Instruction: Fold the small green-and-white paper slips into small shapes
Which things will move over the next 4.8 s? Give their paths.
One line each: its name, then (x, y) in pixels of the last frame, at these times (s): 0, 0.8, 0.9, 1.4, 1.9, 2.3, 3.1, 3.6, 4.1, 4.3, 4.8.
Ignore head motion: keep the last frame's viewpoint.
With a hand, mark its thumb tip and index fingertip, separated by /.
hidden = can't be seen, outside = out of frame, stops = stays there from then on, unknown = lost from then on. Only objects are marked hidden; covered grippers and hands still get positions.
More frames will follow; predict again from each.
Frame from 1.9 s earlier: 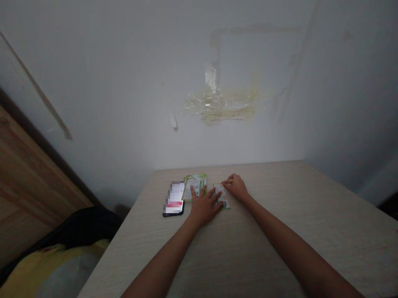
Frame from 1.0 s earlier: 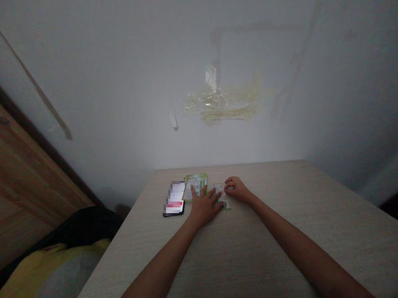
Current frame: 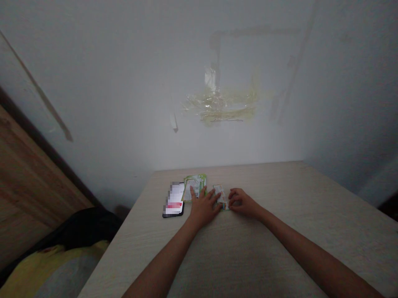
right hand: (230, 208)/(230, 207) (231, 208)/(231, 207) (230, 205)/(230, 206) (227, 197)/(225, 197) (225, 189)/(224, 189) (224, 186)/(222, 184) (224, 187)/(223, 186) (225, 187)/(222, 183) (225, 192)/(224, 192) (226, 193)/(225, 193) (228, 201)/(228, 201)

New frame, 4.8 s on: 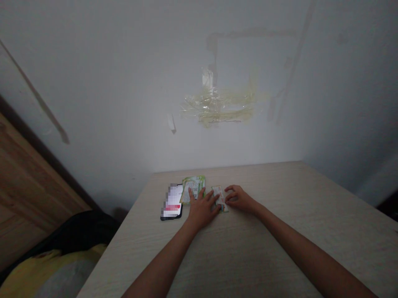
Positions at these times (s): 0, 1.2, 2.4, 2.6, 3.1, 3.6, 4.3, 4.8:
right hand: (227, 203)/(227, 202) (230, 209)/(228, 207) (226, 198)/(226, 199) (225, 195)/(225, 196) (223, 188)/(223, 188) (221, 185)/(222, 184) (223, 191)/(223, 191) (225, 199)/(225, 199)

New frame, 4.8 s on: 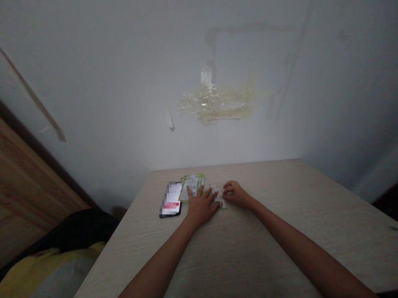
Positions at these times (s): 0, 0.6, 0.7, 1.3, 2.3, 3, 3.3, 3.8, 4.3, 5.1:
left hand: (220, 203)/(220, 193) (219, 203)/(219, 193) (219, 203)/(219, 193) (219, 203)/(220, 192) (220, 203)/(219, 197) (219, 201)/(217, 199) (221, 202)/(218, 198) (220, 203)/(211, 183) (219, 204)/(219, 196) (224, 209)/(220, 197)
right hand: (224, 197)/(224, 197) (228, 210)/(228, 208) (228, 211)/(228, 209) (225, 208)/(222, 202) (225, 207)/(223, 203) (223, 206)/(223, 204) (225, 201)/(226, 203) (231, 197)/(229, 184) (235, 198)/(227, 186) (228, 202)/(224, 194)

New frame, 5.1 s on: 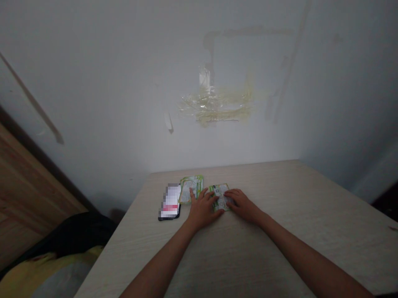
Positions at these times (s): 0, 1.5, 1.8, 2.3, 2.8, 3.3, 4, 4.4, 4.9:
left hand: (224, 211)/(220, 198) (215, 199)/(209, 183) (215, 198)/(209, 181) (216, 201)/(220, 190) (216, 201)/(214, 186) (216, 201)/(215, 197) (218, 204)/(219, 197) stops
right hand: (228, 204)/(223, 195) (229, 199)/(230, 183) (229, 196)/(230, 184) (230, 200)/(228, 184) (230, 198)/(226, 184) (227, 205)/(224, 202) (225, 204)/(222, 203) (226, 205)/(224, 203) (224, 199)/(223, 194)

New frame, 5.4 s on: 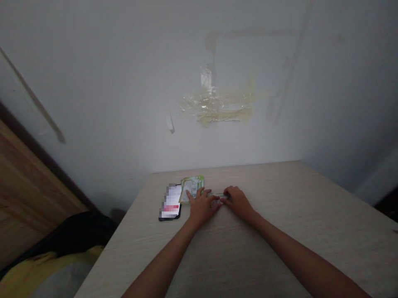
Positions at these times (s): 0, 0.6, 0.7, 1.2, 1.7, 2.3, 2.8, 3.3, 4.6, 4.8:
right hand: (222, 199)/(225, 196) (227, 201)/(222, 201) stops

